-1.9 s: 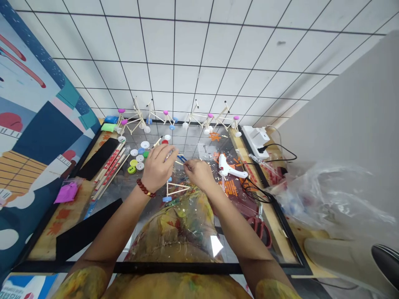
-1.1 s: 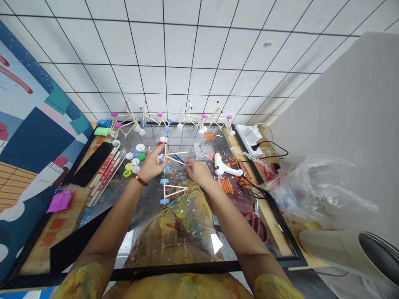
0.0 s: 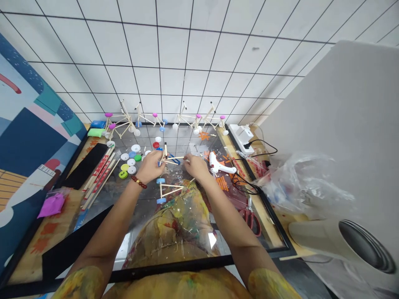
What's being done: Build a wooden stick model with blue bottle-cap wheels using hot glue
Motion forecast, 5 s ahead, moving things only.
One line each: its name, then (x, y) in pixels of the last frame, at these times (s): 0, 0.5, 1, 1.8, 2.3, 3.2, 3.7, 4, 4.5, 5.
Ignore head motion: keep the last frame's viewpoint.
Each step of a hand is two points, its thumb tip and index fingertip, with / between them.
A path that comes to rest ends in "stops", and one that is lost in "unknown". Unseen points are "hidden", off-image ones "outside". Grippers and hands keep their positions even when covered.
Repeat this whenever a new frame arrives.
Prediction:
left hand: (164, 162)/(169, 157) (168, 165)/(174, 157) (168, 172)/(167, 147) (122, 148)/(123, 148) (115, 162)/(111, 152) (167, 174)/(166, 147) (165, 173)/(164, 149) (166, 170)/(164, 150) (167, 171)/(163, 148) (165, 165)/(161, 144)
right hand: (184, 162)/(184, 160) (193, 154)/(192, 148) (181, 161)/(179, 159) (180, 160)/(178, 159) (180, 161)/(178, 158) (180, 160)/(177, 155) (180, 160)/(180, 151) (183, 160)/(184, 151) (179, 171)/(179, 167) (188, 164)/(190, 162)

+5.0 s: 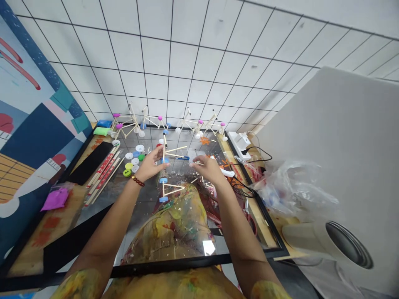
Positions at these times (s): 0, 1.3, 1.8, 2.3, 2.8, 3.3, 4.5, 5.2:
wooden stick frame with blue cap wheels: (168, 153) (163, 155) (177, 147) (173, 146) (162, 150) (161, 152) (164, 155) (168, 148)
left hand: (170, 165)/(166, 145) (171, 160)/(169, 149) (173, 157)/(169, 151) (169, 155)/(166, 152) (181, 157)/(183, 158) (176, 156)/(176, 158) (175, 160)/(173, 164) (164, 156)/(157, 142)
right hand: (190, 165)/(192, 164) (181, 164)/(179, 168) (197, 156)/(191, 157) (194, 158)/(189, 160) (185, 164)/(179, 162) (187, 165)/(187, 165) (178, 167)/(176, 164) (180, 163)/(177, 163)

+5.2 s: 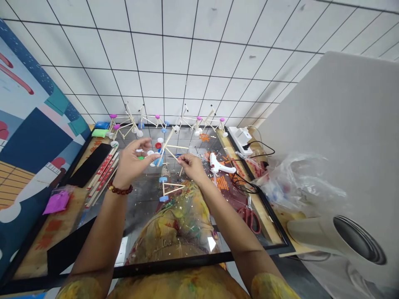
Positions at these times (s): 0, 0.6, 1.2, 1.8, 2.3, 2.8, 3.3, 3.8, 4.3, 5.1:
wooden stick frame with blue cap wheels: (166, 147) (160, 153) (167, 148) (148, 133) (149, 132) (132, 130) (167, 154) (171, 158) stops
short wooden stick piece: (181, 171) (181, 171) (181, 171) (165, 169) (171, 166) (180, 160) stops
left hand: (161, 156)/(154, 141) (168, 163)/(162, 144) (175, 159)/(169, 143) (155, 141)/(152, 133) (156, 137)/(157, 131) (145, 135)/(136, 124) (173, 162)/(170, 147) (175, 167)/(171, 151) stops
right hand: (179, 161)/(177, 162) (186, 169)/(181, 168) (184, 155)/(182, 153) (164, 158)/(162, 159) (175, 159)/(171, 162) (225, 173)/(224, 170) (183, 166)/(185, 169) (182, 165)/(185, 168) (220, 164)/(220, 160) (226, 172)/(222, 164)

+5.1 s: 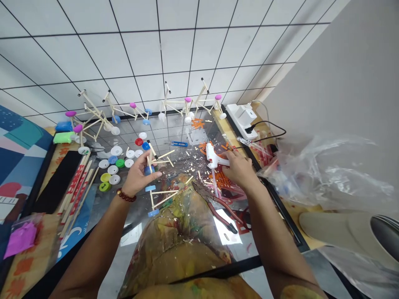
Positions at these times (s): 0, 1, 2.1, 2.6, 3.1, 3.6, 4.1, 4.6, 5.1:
wooden stick frame with blue cap wheels: (155, 159) (149, 168) (157, 160) stops
white hot glue gun: (214, 158) (222, 165) (213, 157) (213, 157) (213, 157) (219, 151) (197, 154) (189, 159) (188, 159)
left hand: (161, 175)/(154, 151) (149, 162)/(164, 165) (162, 176)/(155, 152) (158, 175)/(152, 152) stops
right hand: (225, 166)/(220, 156) (178, 170)/(172, 165) (226, 165)/(219, 154) (225, 164)/(219, 155) (226, 165)/(220, 153) (220, 162)/(217, 152) (195, 160)/(193, 162) (188, 163)/(192, 171) (186, 163)/(190, 171)

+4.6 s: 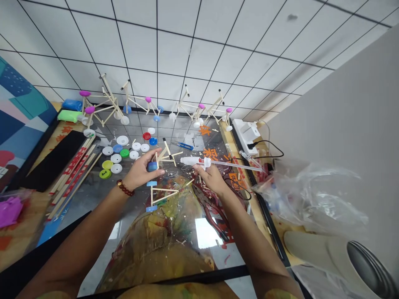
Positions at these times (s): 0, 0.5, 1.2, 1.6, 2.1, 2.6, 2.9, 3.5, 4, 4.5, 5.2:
wooden stick frame with blue cap wheels: (163, 158) (163, 158) (160, 156) (160, 156) (155, 152) (152, 150) (152, 150) (151, 150) (152, 150) (151, 151) (157, 153)
white hot glue gun: (196, 162) (195, 162) (195, 161) (195, 161) (205, 159) (207, 158) (206, 158) (205, 159) (205, 160) (198, 162) (195, 163)
left hand: (163, 172)/(161, 150) (164, 171)/(162, 150) (162, 170)/(159, 148) (163, 169)/(160, 149) (158, 157)/(159, 149) (152, 153)/(157, 149) (153, 155)/(157, 150) (154, 155)/(157, 150) (153, 154)/(157, 150) (156, 158)/(154, 147) (161, 163)/(156, 148)
right hand: (195, 165)/(196, 174) (192, 164)/(193, 173) (192, 164)/(197, 176) (193, 164)/(198, 175) (203, 162)/(201, 173) (205, 162)/(203, 174) (203, 163)/(203, 174) (203, 164)/(204, 175) (203, 164)/(204, 175) (195, 166)/(193, 170) (191, 167)/(188, 164)

